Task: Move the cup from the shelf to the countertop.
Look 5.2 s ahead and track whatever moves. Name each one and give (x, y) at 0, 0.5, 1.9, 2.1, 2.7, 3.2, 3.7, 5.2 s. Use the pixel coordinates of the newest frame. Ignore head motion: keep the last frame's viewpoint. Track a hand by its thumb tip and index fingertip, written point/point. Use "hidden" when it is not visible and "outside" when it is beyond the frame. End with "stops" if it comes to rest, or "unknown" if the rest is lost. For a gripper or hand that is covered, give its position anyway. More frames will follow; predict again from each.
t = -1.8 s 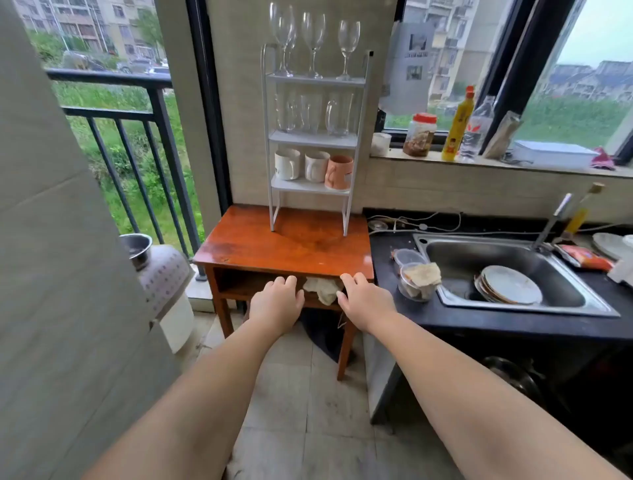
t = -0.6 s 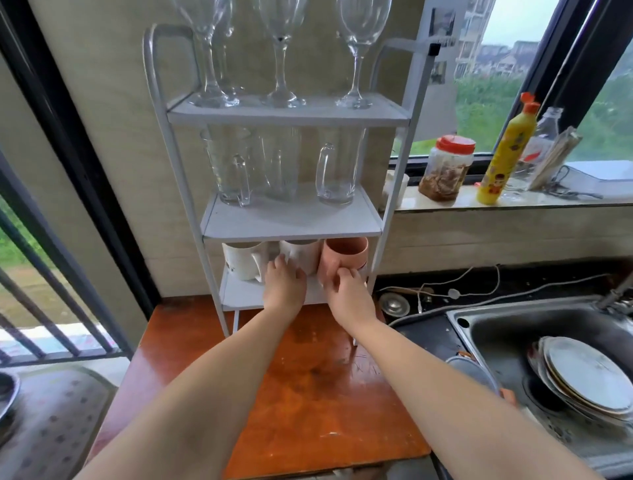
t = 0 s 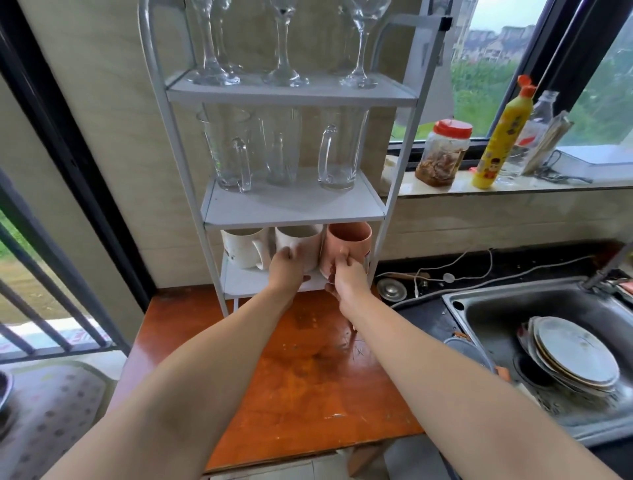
pink ceramic mug: (347, 244) (360, 282) hidden hidden hidden hidden hidden hidden
white ceramic mug: (299, 245) (304, 271) hidden hidden hidden hidden hidden hidden
left hand: (296, 248)/(297, 252) (300, 270)/(306, 286) outside unknown
right hand: (343, 250)/(330, 257) (357, 278)/(343, 301) unknown

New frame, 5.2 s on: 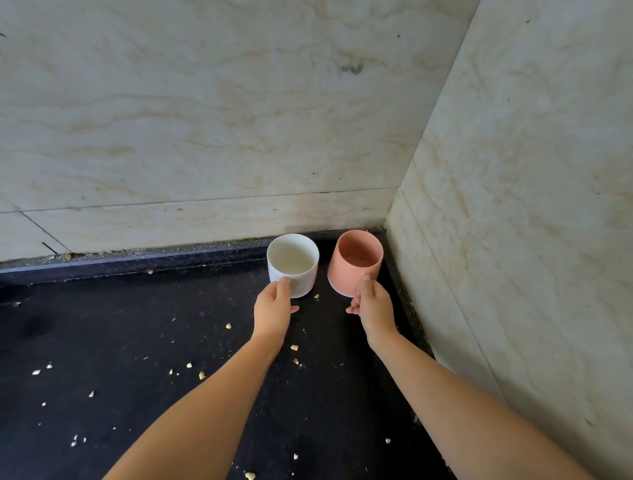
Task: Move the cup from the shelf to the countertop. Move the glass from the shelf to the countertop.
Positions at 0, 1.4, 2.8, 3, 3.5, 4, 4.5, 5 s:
pink ceramic mug: (355, 262) (344, 281) stops
right hand: (366, 274)/(356, 293) outside unknown

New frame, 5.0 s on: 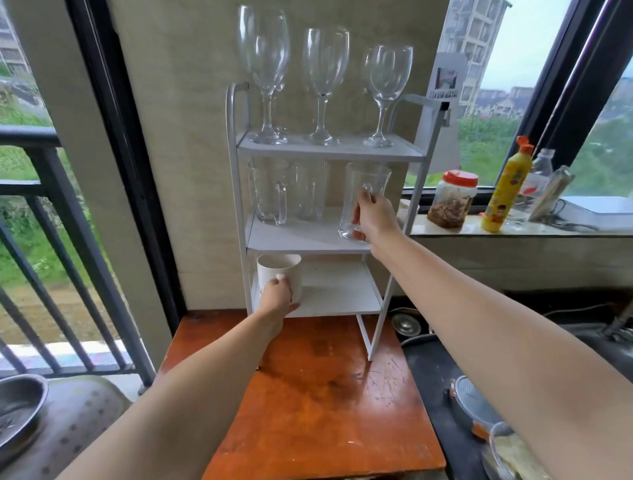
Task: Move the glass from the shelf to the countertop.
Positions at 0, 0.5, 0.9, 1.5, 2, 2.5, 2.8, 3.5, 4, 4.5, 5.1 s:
wide white ceramic mug: (279, 276) (298, 291) (383, 329) outside outside hidden hidden hidden hidden hidden hidden
tall smooth glass mug: (363, 200) (379, 230) (508, 319) outside hidden hidden hidden hidden hidden hidden hidden
left hand: (283, 281)/(292, 282) (308, 296)/(321, 301) (401, 340)/(400, 343) outside outside unknown
right hand: (365, 187)/(356, 208) (389, 212)/(383, 240) (539, 307)/(533, 336) outside unknown

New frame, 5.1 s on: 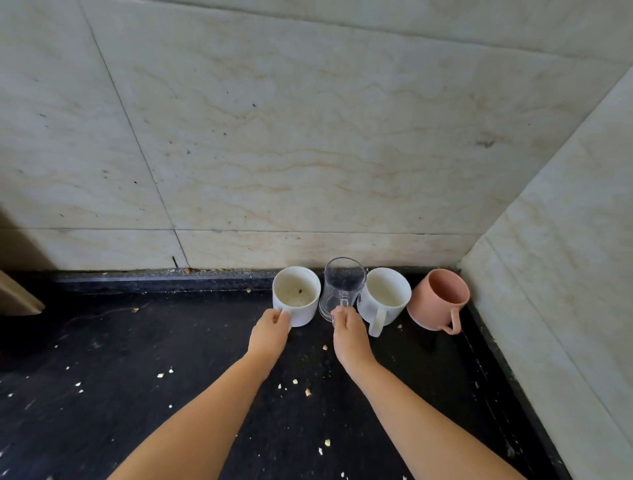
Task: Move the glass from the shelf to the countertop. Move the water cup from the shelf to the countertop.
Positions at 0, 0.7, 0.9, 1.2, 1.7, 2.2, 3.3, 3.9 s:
left hand: (286, 311)/(288, 322) (231, 375)/(237, 355) (179, 419)/(184, 395) outside unknown
right hand: (340, 306)/(331, 314) (325, 352)/(325, 312) (293, 378)/(281, 330) outside/(187, 457) unknown

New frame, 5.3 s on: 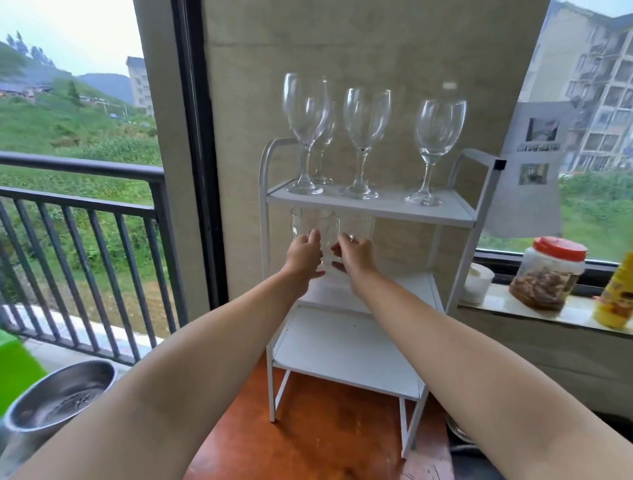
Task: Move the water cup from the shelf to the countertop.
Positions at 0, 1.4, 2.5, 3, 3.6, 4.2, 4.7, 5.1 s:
patterned glass mug: (313, 234) (344, 438) hidden hidden hidden hidden hidden hidden
ribbed glass mug: (355, 234) (440, 432) hidden hidden hidden hidden hidden hidden
left hand: (315, 234)/(325, 245) (327, 409)/(335, 457) unknown
right hand: (338, 238)/(333, 248) (462, 417)/(444, 459) unknown

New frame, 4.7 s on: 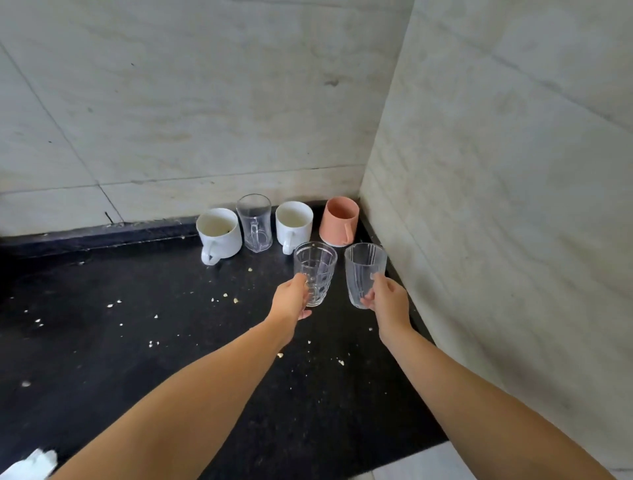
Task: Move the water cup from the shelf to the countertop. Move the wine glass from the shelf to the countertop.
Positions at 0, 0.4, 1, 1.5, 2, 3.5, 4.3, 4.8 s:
patterned glass mug: (315, 272) (319, 247) (327, 245) (332, 250) (332, 250) hidden hidden hidden
ribbed glass mug: (364, 274) (363, 251) (362, 245) (365, 250) (365, 250) hidden hidden hidden
left hand: (304, 280)/(306, 291) (313, 264)/(316, 270) (320, 265)/(326, 270) (294, 250)/(295, 252) (67, 378)/(78, 367) unknown
right hand: (374, 279)/(370, 294) (371, 259)/(366, 271) (365, 265)/(354, 271) (370, 226)/(365, 230) (165, 323)/(154, 301) unknown

